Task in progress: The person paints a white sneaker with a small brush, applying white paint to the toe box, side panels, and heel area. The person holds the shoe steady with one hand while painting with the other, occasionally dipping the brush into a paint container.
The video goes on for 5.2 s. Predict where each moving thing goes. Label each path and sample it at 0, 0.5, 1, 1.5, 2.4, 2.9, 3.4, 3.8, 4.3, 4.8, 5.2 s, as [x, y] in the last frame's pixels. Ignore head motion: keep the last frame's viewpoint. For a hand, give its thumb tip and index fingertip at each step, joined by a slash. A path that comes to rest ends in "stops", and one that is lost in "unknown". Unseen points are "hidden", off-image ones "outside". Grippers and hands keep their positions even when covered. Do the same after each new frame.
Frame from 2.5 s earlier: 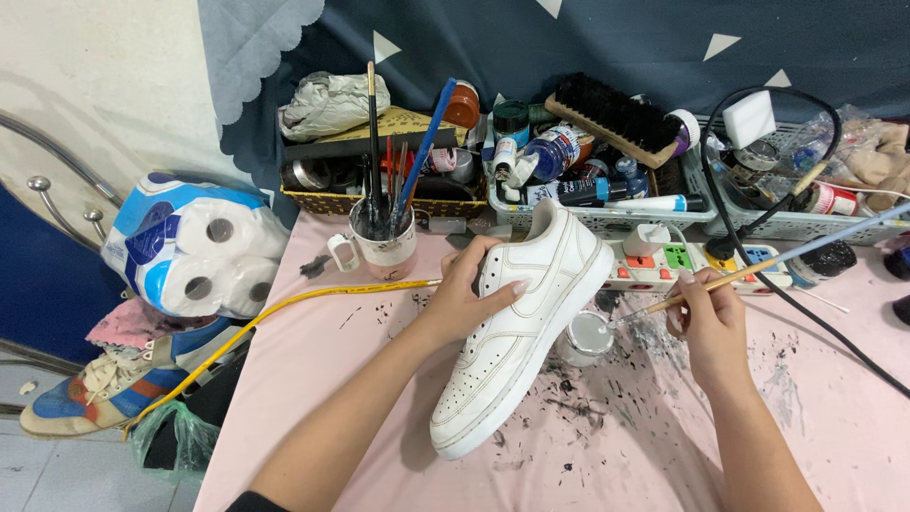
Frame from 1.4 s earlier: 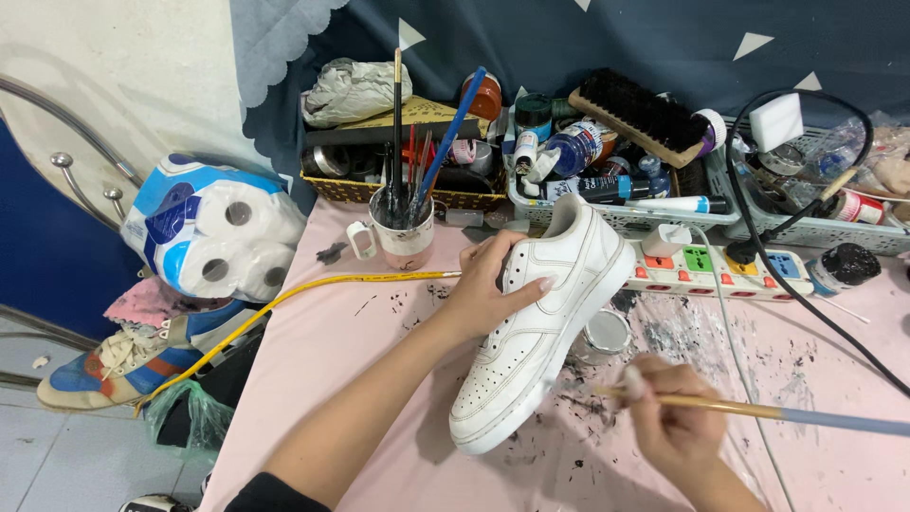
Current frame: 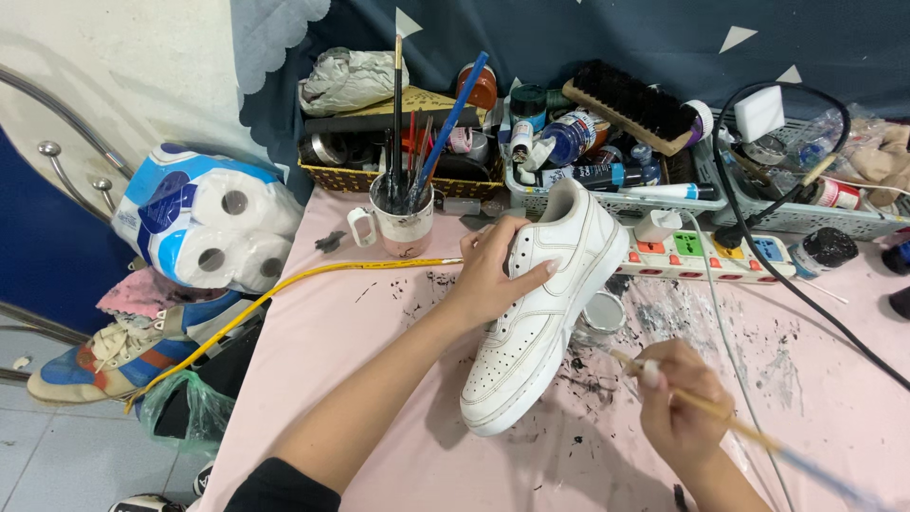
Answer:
wooden paintbrush with a light blue end: [725, 418] [709, 436] [658, 501] [624, 504] [677, 490] outside outside outside outside [705, 461] [727, 411]
right hand: [650, 368]/[661, 371] [631, 380]/[646, 387] [589, 451]/[599, 461] [550, 467]/[560, 472] [627, 444]/[637, 453] [545, 478]/[556, 485] [602, 445]/[615, 456] [512, 489]/[529, 493] [553, 477]/[570, 479] [611, 429]/[618, 432] [651, 372]/[662, 373]

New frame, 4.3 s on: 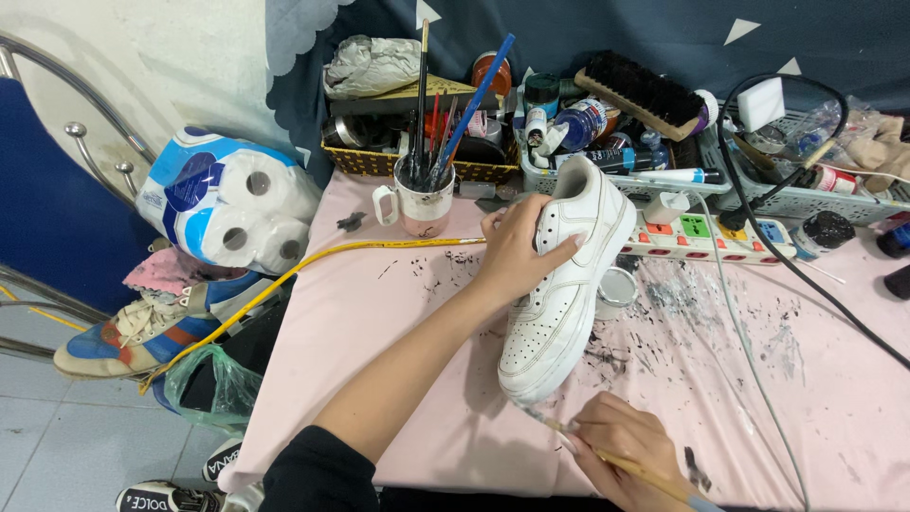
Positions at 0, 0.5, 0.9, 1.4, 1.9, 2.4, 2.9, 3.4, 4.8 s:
wooden paintbrush with a light blue end: [640, 472] [721, 414] [740, 372] [715, 387] [741, 313] [728, 310] [722, 372] [703, 388] [712, 352]
left hand: [579, 243]/[556, 202] [576, 243]/[553, 202] [573, 243]/[551, 204] [562, 242]/[545, 205] [556, 244]/[539, 209] [559, 247]/[546, 209] [559, 249]/[545, 209] [560, 252]/[546, 213] [563, 256]/[550, 215]
right hand: [576, 435]/[593, 435] [632, 389]/[639, 392] [668, 339]/[679, 339] [652, 340]/[671, 334] [662, 305]/[663, 315] [657, 312]/[658, 316] [645, 352]/[654, 348] [651, 333]/[658, 348] [648, 321]/[662, 324]

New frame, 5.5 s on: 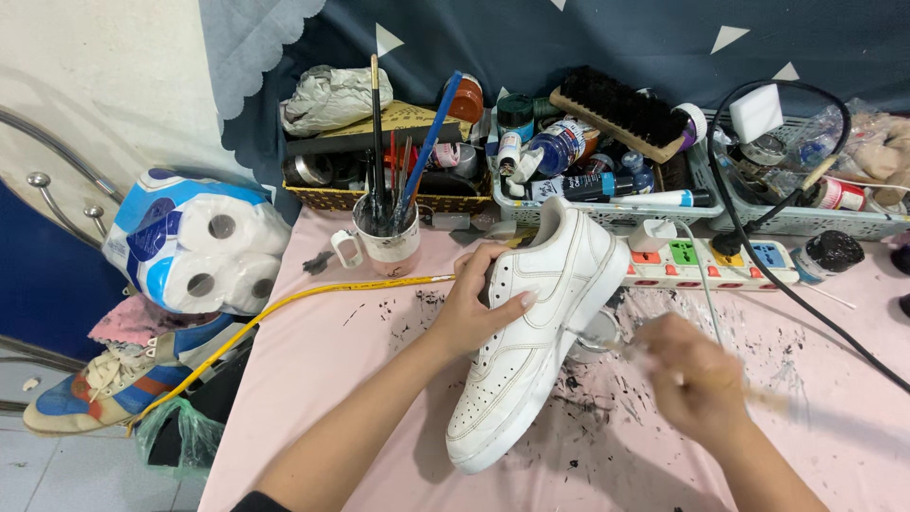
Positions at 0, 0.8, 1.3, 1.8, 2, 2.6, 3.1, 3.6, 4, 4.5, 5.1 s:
wooden paintbrush with a light blue end: [739, 394] [756, 352] [683, 462] [710, 470] [670, 504] outside outside [683, 505] outside outside outside
right hand: [634, 346]/[648, 348] [661, 311]/[672, 318] [621, 401]/[628, 411] [652, 419]/[641, 419] [623, 440]/[621, 446] [614, 465]/[615, 470] [604, 439]/[619, 455] [622, 452]/[635, 461] outside [599, 485]/[609, 497] outside

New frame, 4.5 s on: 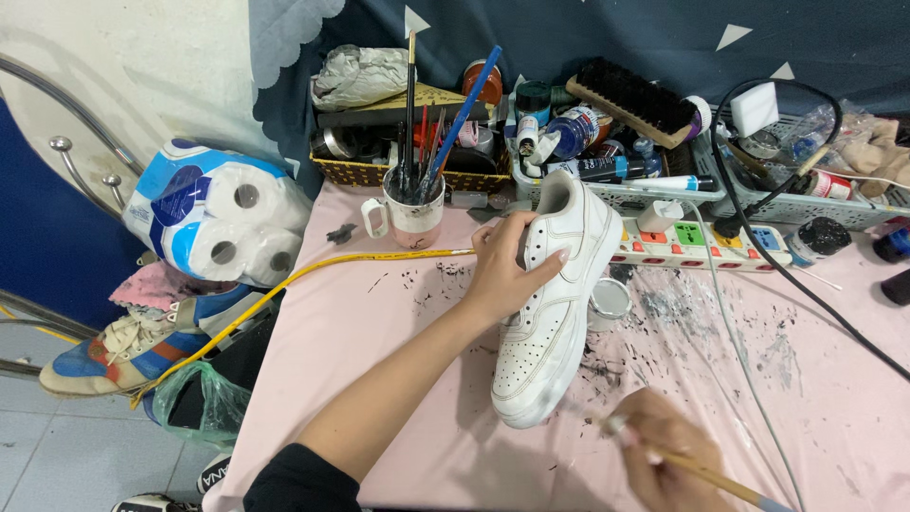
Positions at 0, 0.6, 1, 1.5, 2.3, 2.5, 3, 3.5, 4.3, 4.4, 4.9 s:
wooden paintbrush with a light blue end: [685, 465] [579, 484] [670, 463] [731, 443] [744, 435] [617, 463] [731, 444] [769, 347] [786, 272] [785, 269] [782, 295]
right hand: [615, 424]/[625, 432] [568, 480]/[593, 481] [638, 441]/[650, 450] [650, 405]/[657, 408] [674, 395]/[679, 398] [597, 455]/[621, 464] [624, 414]/[638, 420] [667, 337]/[672, 348] [680, 249]/[693, 252] [684, 238]/[696, 242] [694, 245]/[706, 249]

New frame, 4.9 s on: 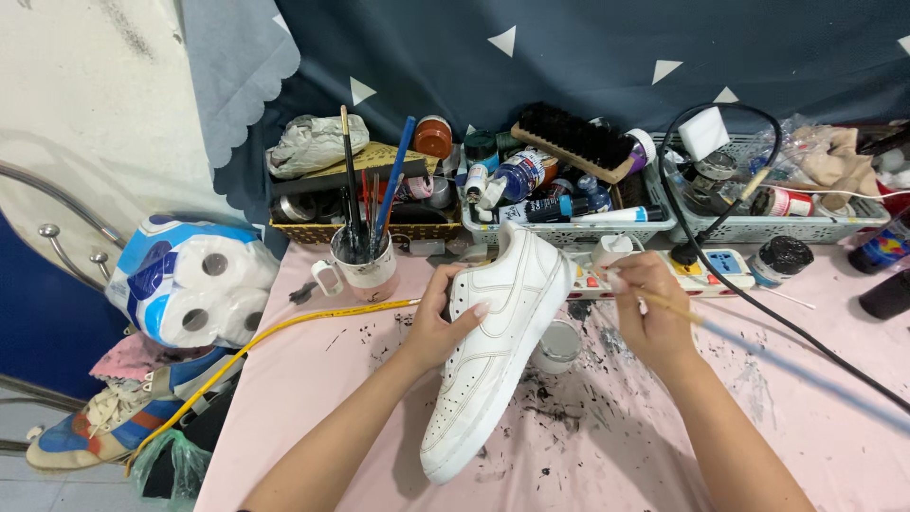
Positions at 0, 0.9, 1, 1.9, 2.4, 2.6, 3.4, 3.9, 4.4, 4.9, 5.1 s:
white sneaker: [496, 347] [490, 348] [494, 350] [497, 343] [486, 348] [487, 352] [489, 315] [479, 315] [475, 318] [450, 358] [429, 373]
wooden paintbrush with a light blue end: [704, 323] [707, 325] [708, 326] [736, 320] [742, 273] [664, 277] [659, 268] [658, 277] [668, 281] [689, 276] [696, 273]
left hand: [485, 308]/[474, 277] [480, 297]/[469, 274] [485, 301]/[473, 274] [486, 270]/[488, 267] [473, 260]/[483, 260] [478, 268]/[485, 274] [479, 271]/[482, 272] [473, 275]/[474, 262] [467, 309]/[461, 274] [442, 374]/[443, 350] [451, 405]/[461, 379]
right hand: [618, 278]/[628, 281] [650, 278]/[647, 280] [657, 286]/[648, 282] [691, 283]/[676, 291] [646, 293]/[649, 302] [595, 316]/[603, 321] [588, 317]/[597, 319] [598, 313]/[601, 316] [602, 309]/[610, 311] [624, 296]/[632, 303] [625, 293]/[631, 300]

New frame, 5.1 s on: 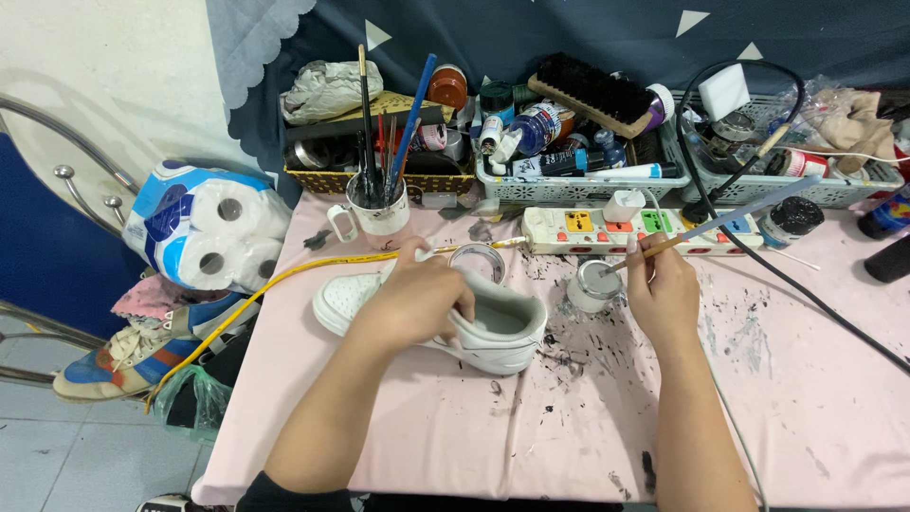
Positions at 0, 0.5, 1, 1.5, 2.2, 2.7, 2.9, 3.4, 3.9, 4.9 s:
white sneaker: [434, 313] [431, 311] [415, 284] stops
wooden paintbrush with a light blue end: [704, 226] [711, 228] [724, 296] [664, 384] [613, 430] [619, 431] [604, 431] [570, 439] [574, 447] [607, 438]
left hand: [453, 344]/[465, 321] [558, 328]/[524, 325] [515, 258]/[474, 257] [515, 253]/[467, 257] [519, 249]/[473, 252] [520, 247]/[474, 250] [520, 246]/[474, 250] [523, 246]/[475, 249] [526, 245]/[476, 251] [527, 239]/[480, 247]
right hand: [631, 246]/[636, 253] [636, 243]/[639, 251] [655, 289]/[666, 295] [592, 333]/[607, 333] [554, 366]/[574, 374] [566, 366]/[581, 374] [546, 379]/[564, 384] [519, 380]/[532, 377] [522, 378]/[538, 386] [567, 368]/[573, 381]

